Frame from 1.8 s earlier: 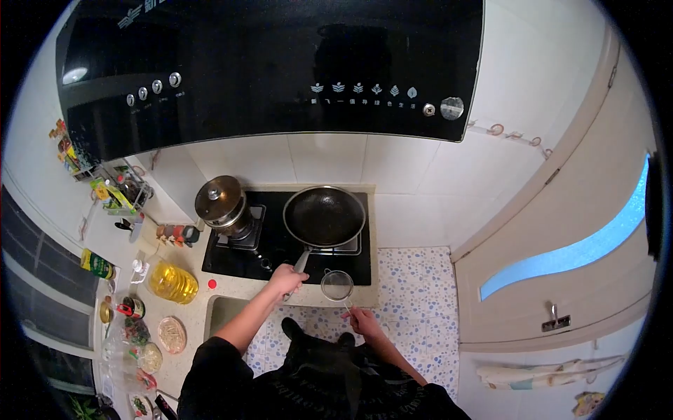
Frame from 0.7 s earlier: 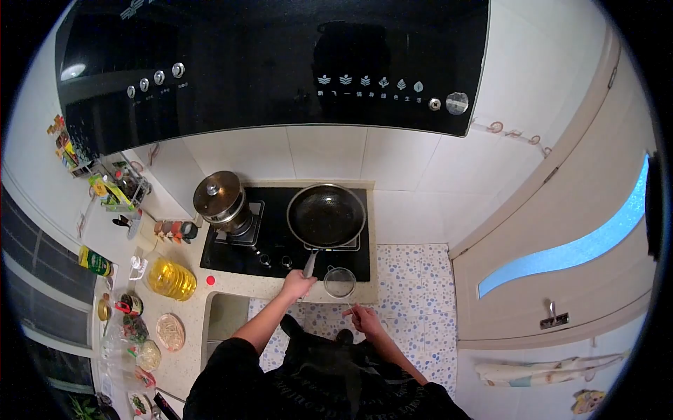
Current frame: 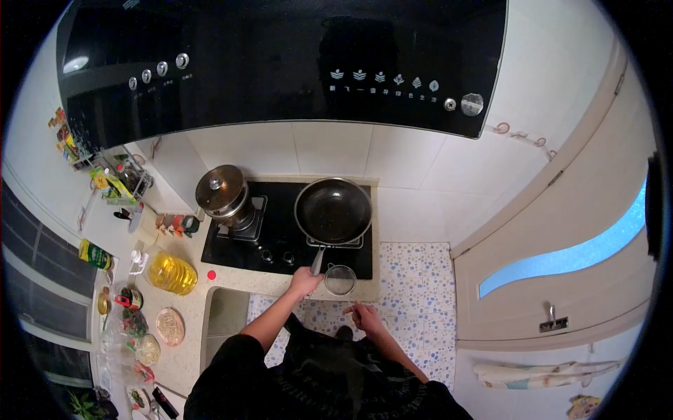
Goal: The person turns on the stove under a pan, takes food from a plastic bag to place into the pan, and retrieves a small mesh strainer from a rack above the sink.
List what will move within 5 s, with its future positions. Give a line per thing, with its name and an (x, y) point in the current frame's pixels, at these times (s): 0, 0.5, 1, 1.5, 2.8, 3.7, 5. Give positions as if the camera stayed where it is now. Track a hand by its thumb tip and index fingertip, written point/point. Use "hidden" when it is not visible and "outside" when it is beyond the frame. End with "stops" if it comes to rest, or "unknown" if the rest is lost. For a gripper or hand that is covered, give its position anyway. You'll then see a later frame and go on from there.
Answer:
small mesh strainer: (340, 281) (342, 280) (347, 276) (352, 274) (336, 276) (200, 337) (168, 351)
left hand: (323, 276)/(316, 281) (325, 274)/(321, 281) (329, 277)/(326, 281) (336, 277)/(333, 283) (311, 285)/(317, 284) (200, 357)/(205, 351) (168, 361)/(157, 355)
right hand: (356, 302)/(346, 313) (357, 300)/(346, 310) (360, 298)/(347, 309) (363, 298)/(350, 308) (349, 304)/(337, 315) (209, 362)/(214, 371) (245, 345)/(250, 348)

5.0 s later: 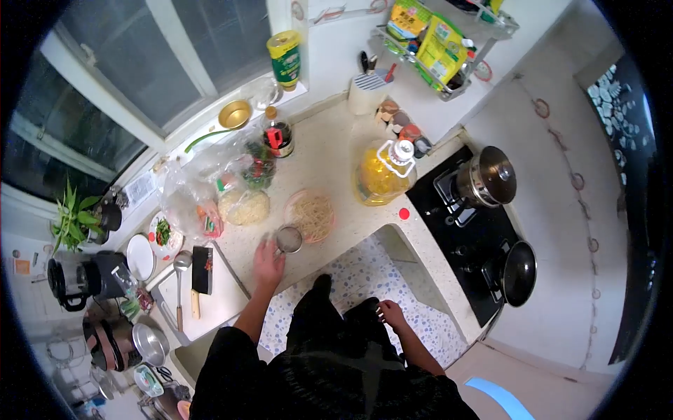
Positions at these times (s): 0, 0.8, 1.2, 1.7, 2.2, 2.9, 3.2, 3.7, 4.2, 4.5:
left hand: (281, 256)/(272, 240) (442, 318)/(445, 308) (496, 322)/(490, 322) (500, 317)/(495, 320) (498, 316)/(488, 320) (500, 316)/(492, 309) (579, 331)/(585, 309) unknown
right hand: (379, 302)/(376, 305) (460, 349)/(452, 343) (482, 341)/(472, 339) (486, 335)/(477, 335) (480, 330)/(472, 330) (484, 334)/(475, 332) (555, 406)/(553, 395) unknown

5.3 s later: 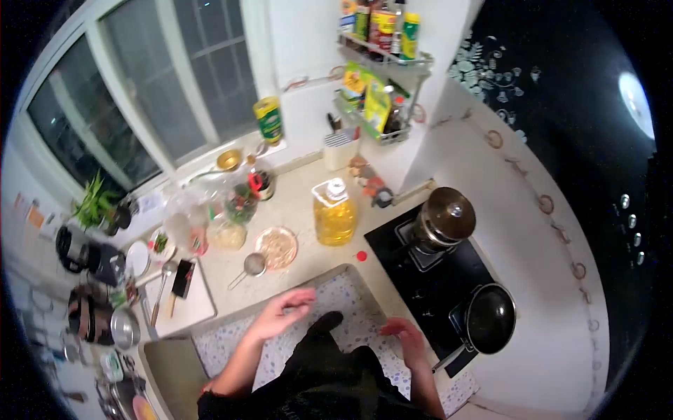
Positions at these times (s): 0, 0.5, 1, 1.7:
left hand: (306, 310)/(311, 293) (303, 368)/(307, 361) (258, 341)/(265, 338) (225, 333)/(247, 309)
right hand: (400, 331)/(389, 322) (384, 386)/(386, 387) (333, 378)/(334, 378) (261, 371)/(257, 363)

